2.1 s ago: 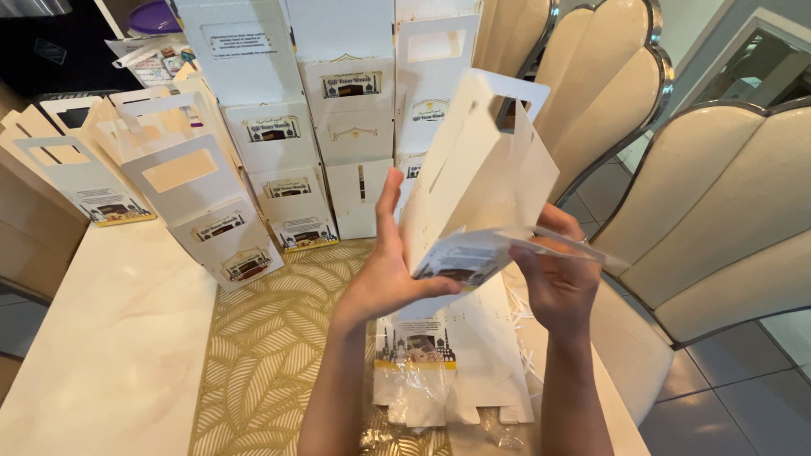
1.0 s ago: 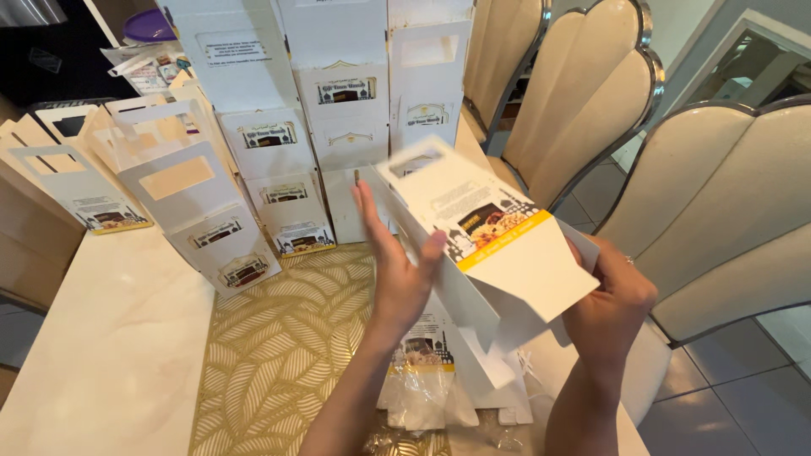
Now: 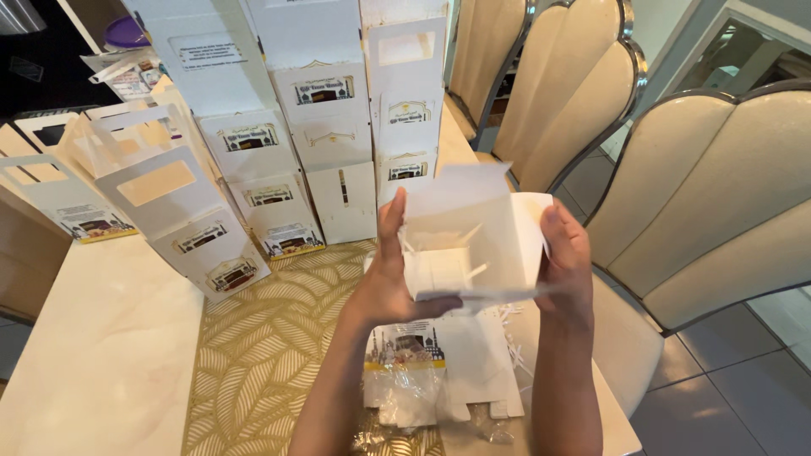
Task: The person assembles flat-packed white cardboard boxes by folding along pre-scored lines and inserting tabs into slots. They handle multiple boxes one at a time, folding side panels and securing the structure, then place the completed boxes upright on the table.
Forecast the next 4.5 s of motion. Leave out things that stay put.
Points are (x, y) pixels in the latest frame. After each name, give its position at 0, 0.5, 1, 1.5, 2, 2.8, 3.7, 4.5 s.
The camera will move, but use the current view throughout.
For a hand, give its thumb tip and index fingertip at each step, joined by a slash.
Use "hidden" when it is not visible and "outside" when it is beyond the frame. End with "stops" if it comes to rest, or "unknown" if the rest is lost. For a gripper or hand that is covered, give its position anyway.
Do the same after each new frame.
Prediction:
white cardboard gift box: (471, 247) (470, 248) (459, 241) (451, 237) (449, 272) (411, 245) (489, 251) (460, 233)
left hand: (459, 308)/(394, 195) (459, 306)/(404, 189) (459, 293)/(401, 188) (451, 288)/(383, 183) (456, 332)/(454, 234) (465, 260)/(401, 205) (497, 311)/(466, 219) (494, 282)/(451, 226)
right hand: (553, 209)/(531, 198) (511, 257)/(525, 250) (487, 231)/(492, 229) (486, 261)/(492, 251) (474, 334)/(465, 252) (470, 255)/(486, 246) (538, 235)/(542, 247) (494, 237)/(501, 227)

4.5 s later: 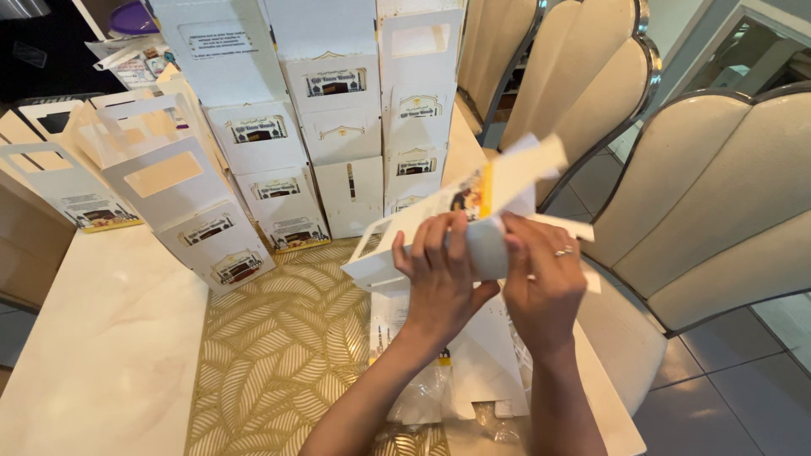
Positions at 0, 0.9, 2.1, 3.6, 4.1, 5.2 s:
white cardboard gift box: (469, 228) (455, 225) (465, 218) (507, 277) (510, 245) (468, 235)
left hand: (500, 277)/(459, 221) (492, 269)/(438, 210) (459, 274)/(396, 177) (489, 275)/(428, 192) (509, 283)/(438, 203) (465, 283)/(427, 196)
right hand: (504, 232)/(512, 223) (494, 249)/(511, 236) (583, 335)/(563, 290) (570, 221)/(572, 231) (551, 231)/(556, 241) (468, 269)/(477, 232)

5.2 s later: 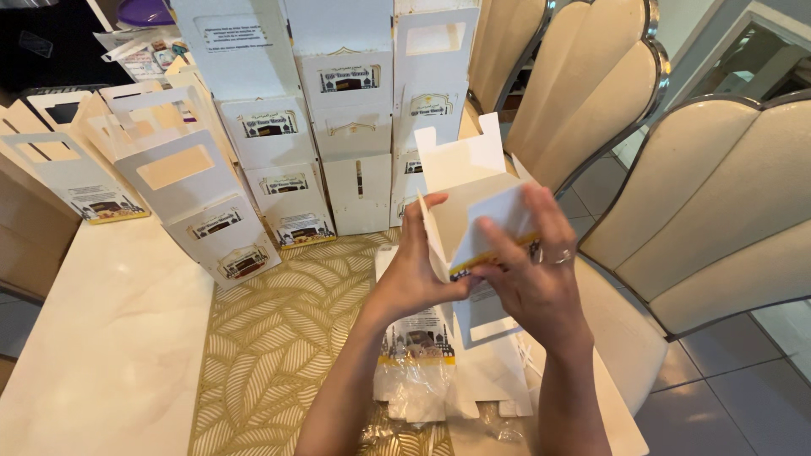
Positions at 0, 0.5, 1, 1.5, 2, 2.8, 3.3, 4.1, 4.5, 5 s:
white cardboard gift box: (479, 234) (482, 239) (473, 244) (460, 231) (457, 233) (446, 252) (448, 209) (507, 259) (534, 255) (485, 249)
left hand: (474, 283)/(438, 195) (478, 298)/(456, 203) (473, 292)/(429, 185) (458, 280)/(412, 175) (449, 275)/(399, 172) (454, 307)/(490, 239) (453, 276)/(390, 182) (464, 288)/(445, 193) (496, 376)/(460, 215) (461, 324)/(421, 206)
right hand: (479, 269)/(491, 232) (500, 242)/(503, 226) (475, 264)/(476, 260) (496, 258)/(498, 250) (507, 246)/(499, 243) (487, 283)/(518, 202) (499, 342)/(497, 294) (564, 228)/(558, 189) (597, 234)/(617, 191) (553, 279)/(547, 235)

